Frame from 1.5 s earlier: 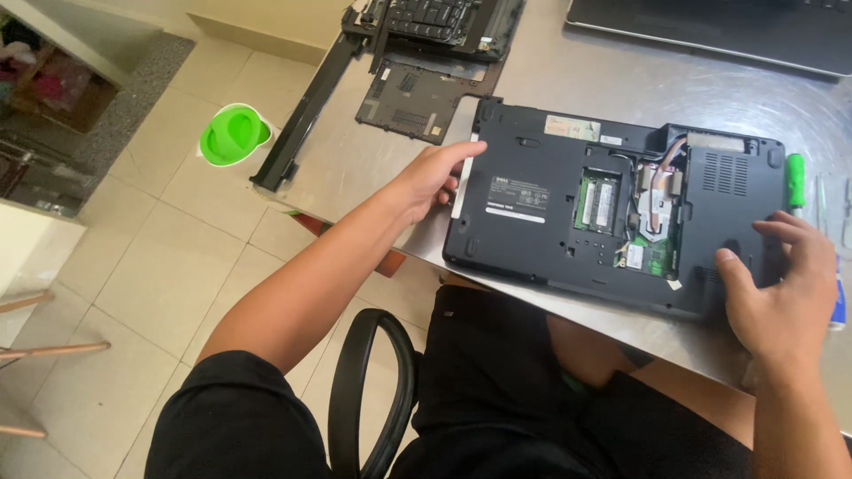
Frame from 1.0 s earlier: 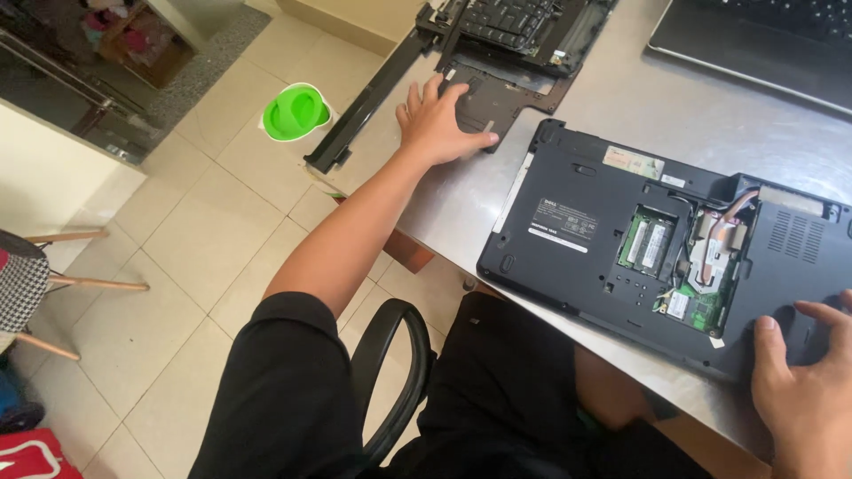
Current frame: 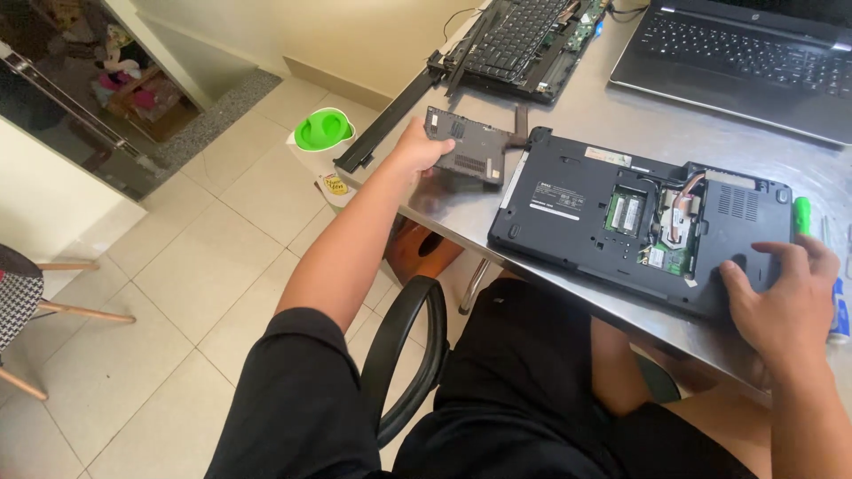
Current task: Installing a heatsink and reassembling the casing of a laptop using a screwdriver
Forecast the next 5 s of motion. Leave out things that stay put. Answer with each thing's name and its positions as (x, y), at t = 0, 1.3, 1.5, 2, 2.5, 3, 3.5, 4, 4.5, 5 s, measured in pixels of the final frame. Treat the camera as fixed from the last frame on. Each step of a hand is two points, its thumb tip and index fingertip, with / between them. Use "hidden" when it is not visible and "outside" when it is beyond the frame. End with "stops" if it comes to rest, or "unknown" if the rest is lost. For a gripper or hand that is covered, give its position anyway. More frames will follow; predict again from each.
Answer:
black vented access panel: (469, 146) (661, 208) (661, 205) (661, 202) (665, 196) (666, 193) (659, 199) (662, 198) (687, 218) (693, 206)
left hand: (451, 142)/(437, 128) (596, 278)/(634, 164) (604, 274)/(633, 168) (603, 267)/(630, 175) (604, 257)/(622, 152) (605, 252)/(620, 154) (610, 251)/(635, 188) (616, 243)/(636, 188) (658, 288)/(717, 202) (675, 276)/(704, 203)
right hand: (732, 266)/(759, 247) (697, 243)/(724, 206) (696, 242)/(725, 206) (696, 239)/(726, 201) (697, 230)/(724, 193) (699, 227)/(725, 189) (692, 233)/(710, 199) (700, 240)/(708, 198) (703, 236)/(708, 220) (753, 218)/(763, 191)

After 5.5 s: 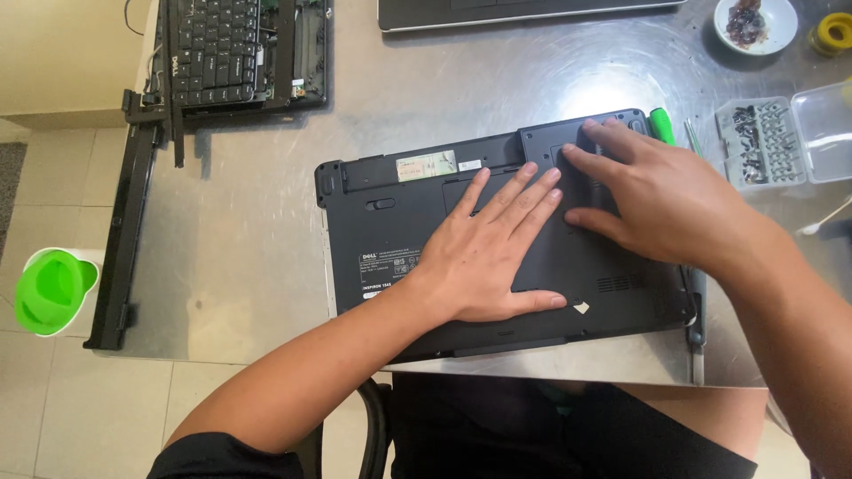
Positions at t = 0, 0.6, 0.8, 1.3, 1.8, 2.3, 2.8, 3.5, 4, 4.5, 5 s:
black Dell laptop: (503, 237) (500, 236) (501, 243) (501, 244) (495, 242) (492, 243) (503, 255) (492, 255) (501, 273) (497, 304) (494, 340)
black vented access panel: (539, 246) (537, 250) (542, 245) (544, 240) (540, 247) (539, 239) (539, 214) (516, 231) stops
left hand: (564, 303)/(557, 191) (564, 297)/(565, 199) (566, 298)/(559, 192) (569, 294)/(548, 180) (569, 297)/(542, 172) (570, 296)/(541, 181) (574, 254)/(543, 165) (499, 170)/(475, 106) (267, 303)/(237, 272) (358, 376)/(325, 303) (361, 442)/(332, 392)
right hand: (574, 218)/(568, 149) (572, 280)/(565, 154) (576, 270)/(565, 156) (685, 71)/(711, 131) (552, 144)/(582, 197) (563, 139)/(593, 193) (604, 142)/(584, 134) (546, 261)/(539, 217) (500, 370)/(499, 285) (525, 394)/(533, 300) (493, 421)/(496, 373)

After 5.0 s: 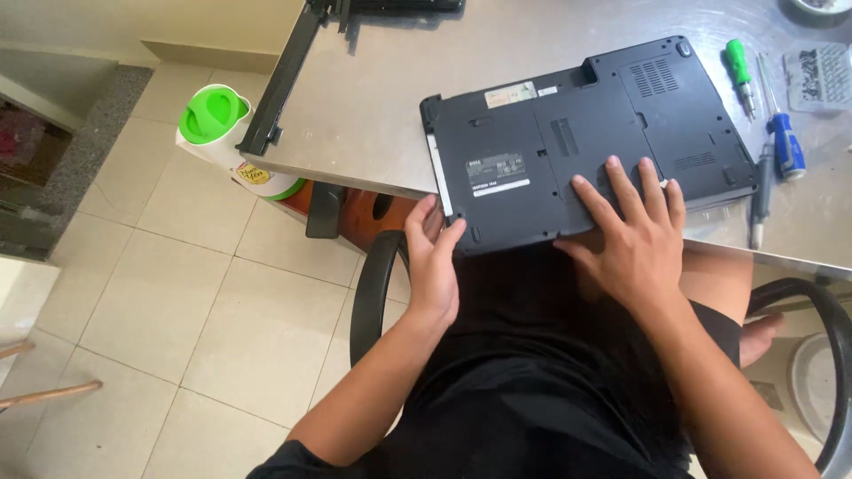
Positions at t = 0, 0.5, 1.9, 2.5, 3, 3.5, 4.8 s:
black Dell laptop: (586, 146) (570, 154) (591, 118) (571, 133) (571, 137) stops
left hand: (459, 219)/(434, 196) (476, 264)/(494, 218) (568, 35)/(517, 59) (564, 43)/(527, 52) (565, 38)/(540, 54) (588, 30)/(562, 64) (498, 19)/(480, 53)
right hand: (562, 239)/(580, 180) (616, 207)/(605, 186) (599, 219)/(589, 201) (601, 230)/(576, 215) (660, 32)/(664, 18) (609, 28)/(634, 69) (531, 18)/(551, 59)

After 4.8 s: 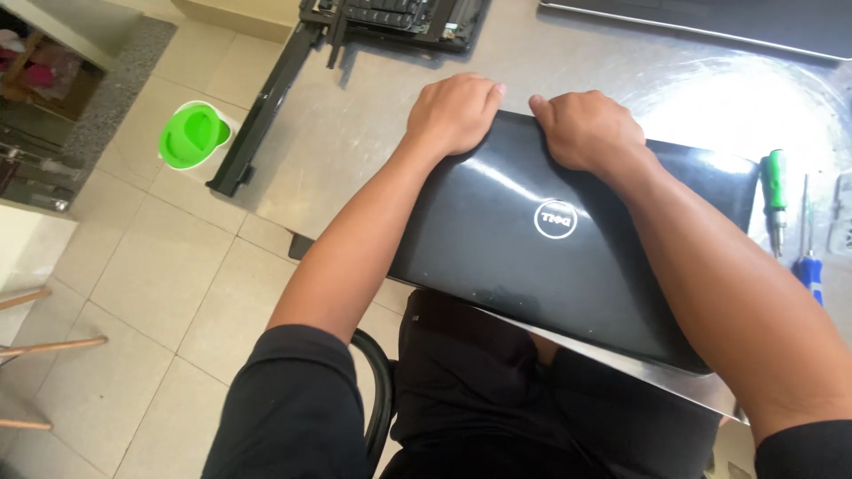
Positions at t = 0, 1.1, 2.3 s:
black Dell laptop: (570, 233) (562, 241) (546, 255)
left hand: (501, 86)/(478, 117) (466, 184)/(459, 142) (432, 288)/(379, 205)
right hand: (537, 95)/(559, 135) (556, 270)/(558, 214) (517, 318)/(531, 324)

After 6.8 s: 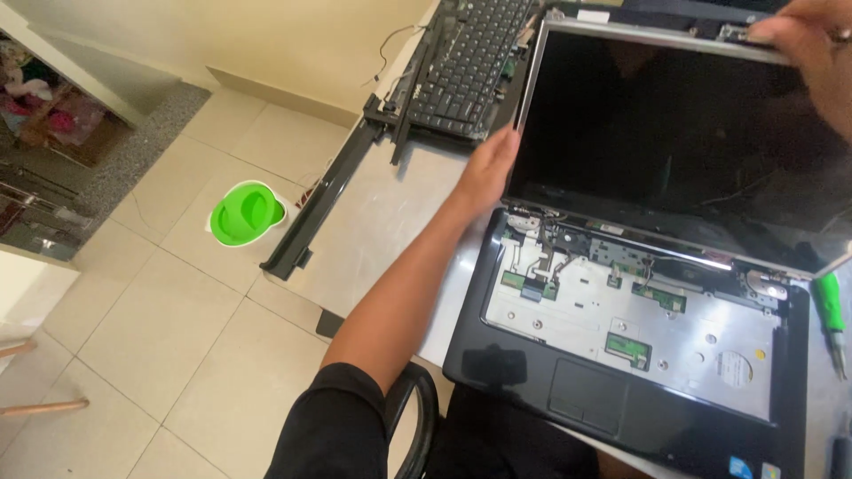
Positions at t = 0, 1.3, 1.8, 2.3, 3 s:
black Dell laptop: (652, 253) (649, 249) (653, 250) (647, 258) (631, 262)
left hand: (515, 137)/(514, 125) (514, 153)/(526, 136) (529, 156)/(516, 177) (530, 163)/(538, 166) (533, 157)/(549, 173)
right hand: (764, 19)/(766, 48) outside unknown

